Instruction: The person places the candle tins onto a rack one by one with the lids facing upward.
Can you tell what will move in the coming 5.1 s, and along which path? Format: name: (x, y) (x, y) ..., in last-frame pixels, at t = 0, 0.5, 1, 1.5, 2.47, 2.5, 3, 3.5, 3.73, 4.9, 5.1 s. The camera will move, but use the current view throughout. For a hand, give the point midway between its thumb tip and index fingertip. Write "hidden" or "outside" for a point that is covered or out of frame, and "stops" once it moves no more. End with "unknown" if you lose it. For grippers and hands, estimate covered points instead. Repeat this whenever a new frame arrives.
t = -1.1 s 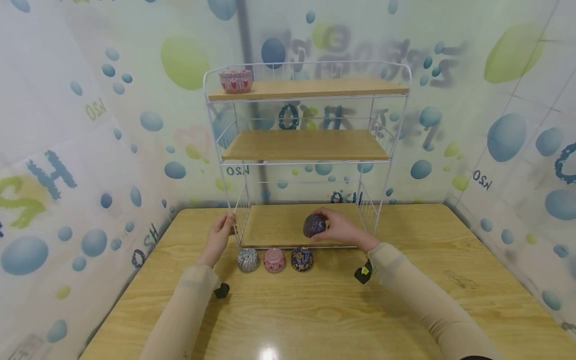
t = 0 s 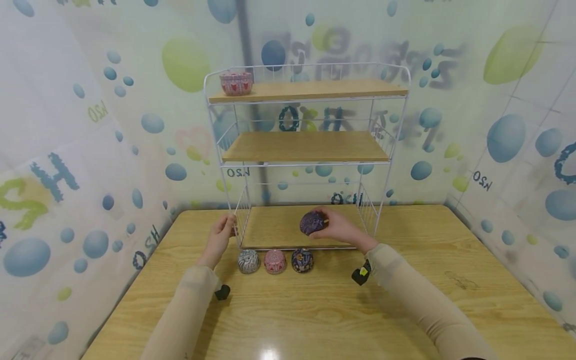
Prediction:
purple patterned candle tin: (312, 224) (311, 223) (309, 224) (311, 222) (309, 218) (309, 218) (307, 213) (306, 204) (306, 202) (309, 187) (310, 184)
right hand: (305, 225) (304, 222) (303, 224) (304, 222) (303, 217) (303, 217) (301, 213) (300, 205) (299, 203) (304, 186) (303, 184)

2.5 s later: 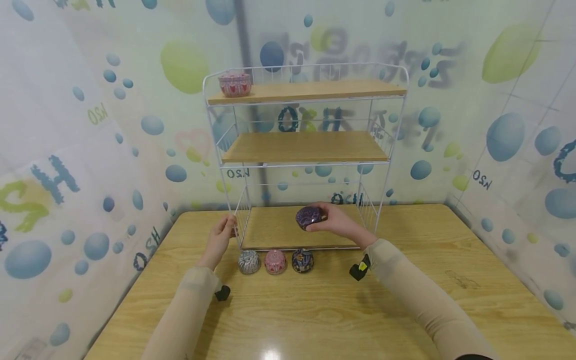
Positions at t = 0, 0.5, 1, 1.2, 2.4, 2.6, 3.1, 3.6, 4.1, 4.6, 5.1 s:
purple patterned candle tin: (309, 218) (306, 213) (305, 205) (305, 203) (309, 187) (309, 184) (305, 176) (305, 169) (301, 156) (300, 147) (294, 130)
right hand: (303, 217) (300, 213) (299, 205) (299, 203) (304, 186) (303, 184) (300, 176) (299, 169) (294, 156) (294, 145) (287, 128)

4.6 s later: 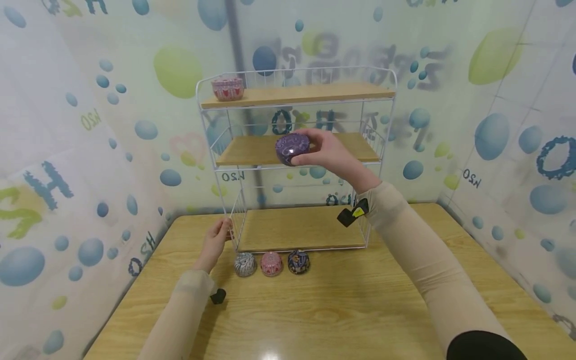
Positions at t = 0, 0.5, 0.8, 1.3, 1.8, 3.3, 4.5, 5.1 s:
purple patterned candle tin: (292, 149) (287, 133) (283, 121) (280, 101) (279, 82) (267, 83) (265, 90) (263, 88)
right hand: (287, 147) (280, 130) (277, 121) (274, 98) (272, 80) (258, 81) (259, 93) (260, 87)

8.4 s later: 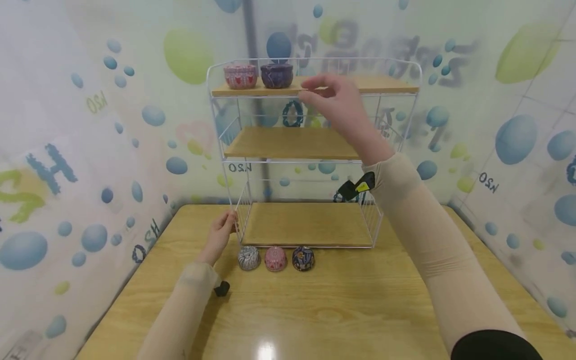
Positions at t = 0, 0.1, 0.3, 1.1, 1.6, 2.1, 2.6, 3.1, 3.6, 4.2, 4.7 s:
right hand: (294, 91) (293, 103) (291, 122) (296, 191) (291, 222) (293, 243) (295, 253) (295, 256) (295, 259) (298, 260) (299, 254)

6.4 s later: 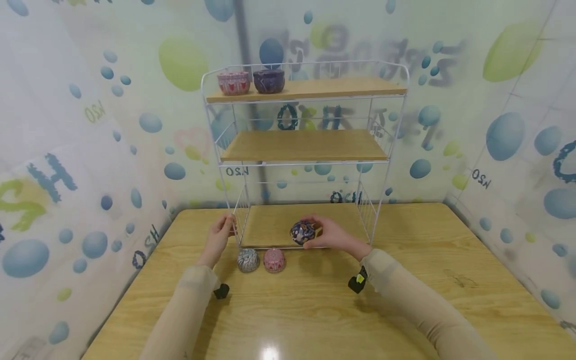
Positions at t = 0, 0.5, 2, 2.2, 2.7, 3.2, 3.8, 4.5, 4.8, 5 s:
dark blue floral candle tin: (303, 233) (303, 230) (304, 228) (304, 229) (305, 229) (304, 229) (303, 228) (304, 225) (305, 221) (305, 219)
right hand: (297, 233) (297, 230) (296, 229) (296, 230) (296, 230) (296, 231) (298, 229) (300, 226) (301, 221) (300, 218)

